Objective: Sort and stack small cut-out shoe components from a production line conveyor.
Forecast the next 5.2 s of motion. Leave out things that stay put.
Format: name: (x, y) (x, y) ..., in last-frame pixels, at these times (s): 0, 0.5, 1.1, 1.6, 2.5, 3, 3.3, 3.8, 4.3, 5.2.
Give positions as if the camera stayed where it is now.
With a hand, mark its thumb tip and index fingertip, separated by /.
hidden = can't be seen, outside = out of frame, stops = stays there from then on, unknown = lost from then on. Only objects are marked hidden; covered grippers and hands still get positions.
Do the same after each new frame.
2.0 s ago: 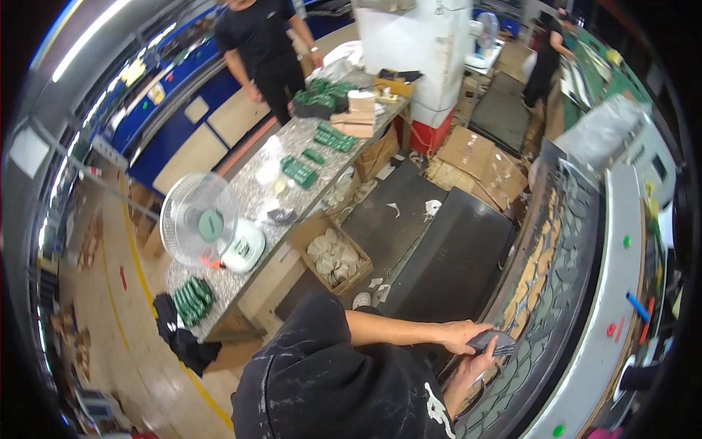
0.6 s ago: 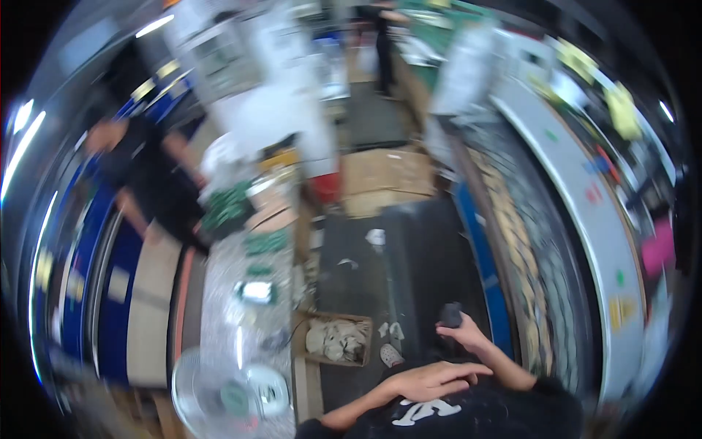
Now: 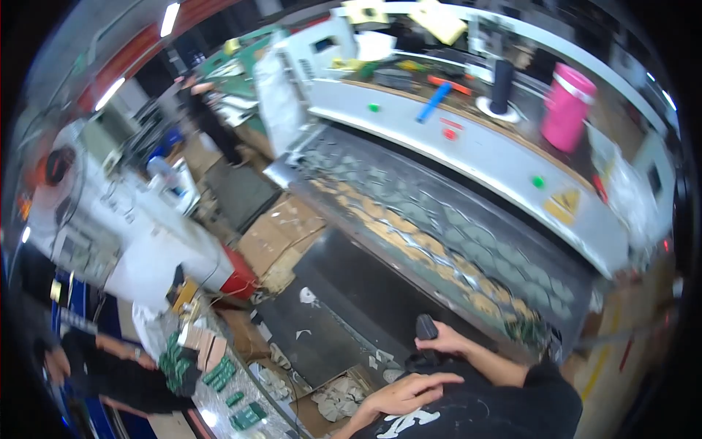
stack of grey cut-out shoe pieces: (427, 328) (428, 292) (331, 312) (313, 310) (268, 302) (289, 389) (326, 423) outside outside hidden
left hand: (441, 394)/(459, 377) (455, 316)/(462, 298) (348, 339)/(309, 318) (330, 316)/(296, 299) (285, 300)/(255, 316) (308, 380)/(282, 407) (331, 401)/(330, 431) outside outside/(559, 438) outside
right hand: (415, 345)/(417, 333) (418, 298)/(417, 289) (326, 322)/(323, 319) (305, 311)/(305, 308) (256, 299)/(265, 303) (281, 392)/(280, 394) (323, 429)/(324, 435) outside (544, 438)/(545, 434) unknown

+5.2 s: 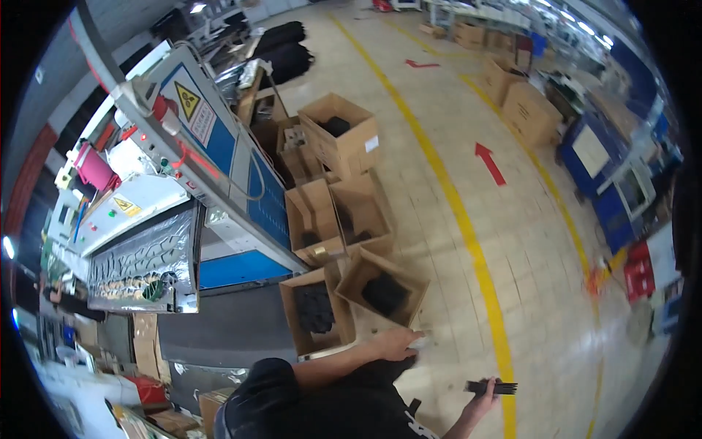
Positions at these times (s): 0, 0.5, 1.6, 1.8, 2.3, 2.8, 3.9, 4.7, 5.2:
stack of grey cut-out shoe pieces: (491, 387) (527, 221) hidden hidden hidden (265, 68) (333, 97) (377, 160) (409, 248)
green-handled scissors: hidden hidden (228, 67) (228, 67) (228, 67) (226, 68) (372, 52) (506, 127) (526, 347)
left hand: (419, 357)/(429, 340) (468, 195)/(463, 186) (318, 45)/(312, 45) (285, 38)/(278, 39) (231, 79)/(216, 77) (232, 76)/(228, 79) (369, 62)/(368, 62) (502, 143)/(495, 144) (511, 359)/(497, 356)
right hand: (494, 379)/(495, 376) (516, 220)/(523, 217) (349, 55)/(348, 54) (326, 43)/(325, 42) (290, 49)/(291, 48) (263, 70)/(264, 70) (335, 93)/(334, 99) (387, 157)/(380, 163) (415, 245)/(406, 249)

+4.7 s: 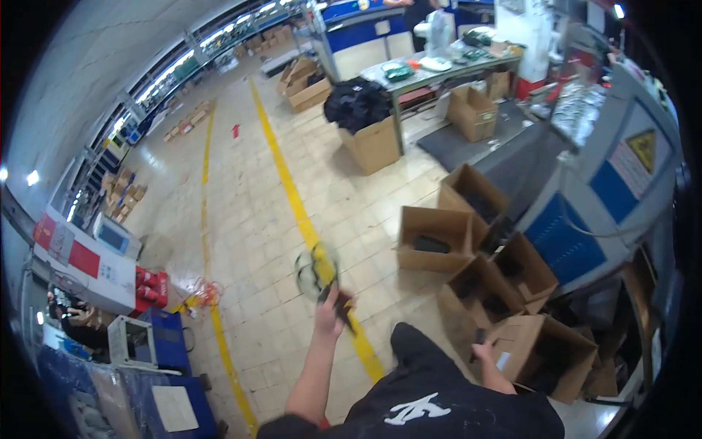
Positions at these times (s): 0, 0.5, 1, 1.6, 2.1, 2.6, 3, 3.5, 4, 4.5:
stack of grey cut-out shoe pieces: (479, 340) (421, 239) hidden hidden hidden hidden (548, 59) (565, 67) (586, 67) (617, 65)
green-handled scissors: (326, 285) (339, 102) (387, 46) (421, 20) outside outside hidden hidden hidden hidden
left hand: (332, 286)/(342, 289) (344, 106)/(351, 112) (384, 42)/(392, 46) (409, 12)/(421, 19) outside/(407, 0) (503, 38)/(503, 39) (541, 58)/(540, 62) (561, 65)/(564, 66) (585, 69)/(588, 70) (616, 65)/(619, 67)
right hand: (469, 347)/(475, 341) (417, 241)/(424, 239) (417, 206)/(426, 210) (470, 132)/(475, 135) (523, 116)/(527, 119) (527, 106)/(531, 110) (549, 53)/(543, 58) (565, 66)/(568, 69) (584, 66)/(588, 67) (615, 67)/(620, 70)

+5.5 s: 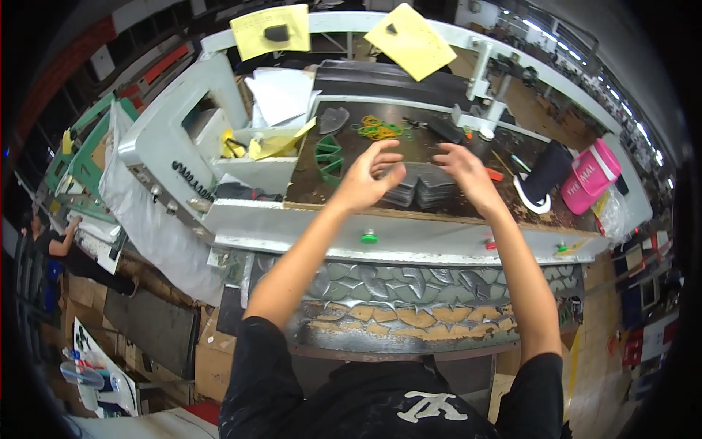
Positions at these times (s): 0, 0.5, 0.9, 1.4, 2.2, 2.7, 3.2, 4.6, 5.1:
red-handled scissors: hidden hidden hidden hidden hidden (590, 218) (617, 253) (505, 183) (505, 183)
left hand: (395, 171)/(394, 142) (397, 179)/(395, 144) (406, 204)/(404, 151) (386, 158)/(397, 147) (366, 296)/(369, 283) (407, 333)/(405, 348) (423, 368)/(433, 371) (378, 355)/(372, 346) (373, 349)/(369, 352)
right hand: (444, 162)/(435, 146) (435, 189)/(432, 156) (431, 201)/(432, 163) (440, 183)/(430, 149) (540, 206)/(547, 172) (586, 219)/(590, 219) (608, 274)/(610, 271) (461, 346)/(467, 344) (462, 359)/(465, 351)

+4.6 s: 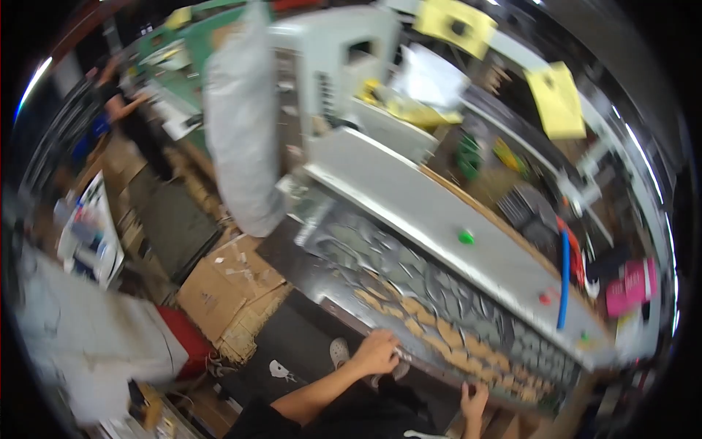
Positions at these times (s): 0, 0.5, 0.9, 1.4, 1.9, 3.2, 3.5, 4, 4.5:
stack of grey cut-out shoe pieces: hidden hidden (484, 332) (504, 361) (492, 366) (504, 374) (480, 381) (475, 349) (462, 365)
left hand: (397, 355)/(396, 344) (397, 347)/(391, 348) (461, 312)/(452, 293) (476, 328)/(475, 320) (496, 370)/(502, 365) (477, 365)/(478, 361) (477, 346)/(474, 343) (470, 321)/(464, 310) (399, 282)/(391, 270)
right hand: (463, 386)/(469, 387) (458, 398)/(465, 392) (480, 342)/(494, 330) (505, 357)/(498, 348) (494, 358)/(474, 363) (504, 366)/(495, 362) (503, 386)/(476, 364) (493, 345)/(482, 331) (468, 358)/(462, 345)

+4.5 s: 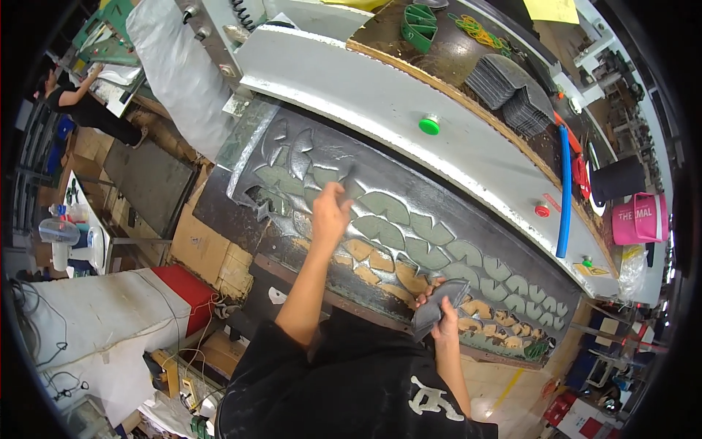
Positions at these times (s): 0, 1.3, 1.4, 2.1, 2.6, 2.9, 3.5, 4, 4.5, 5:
orange hammer with blue handle: (567, 181) (567, 181) (567, 181) (576, 148) (589, 137) stops
stack of grey cut-out shoe pieces: (439, 306) (421, 283) (428, 274) (457, 240) (579, 173) (560, 153) (567, 164) (570, 164) (566, 158) (560, 157)
left hand: (353, 202)/(341, 187) (373, 231)/(372, 200) (418, 272)/(420, 244) (461, 240)/(453, 209) (566, 183)/(584, 158) (561, 171)/(569, 127) (563, 179)/(576, 122) (570, 184)/(578, 134) (570, 187)/(569, 116) (560, 169)/(554, 121)
right hand: (446, 299)/(439, 280) (411, 289)/(411, 259) (417, 294)/(434, 248) (578, 206)/(592, 196) (580, 189)/(595, 164) (556, 179)/(573, 148) (560, 181)/(576, 145) (560, 184)/(581, 149) (553, 183)/(567, 134) (560, 177)/(566, 146)

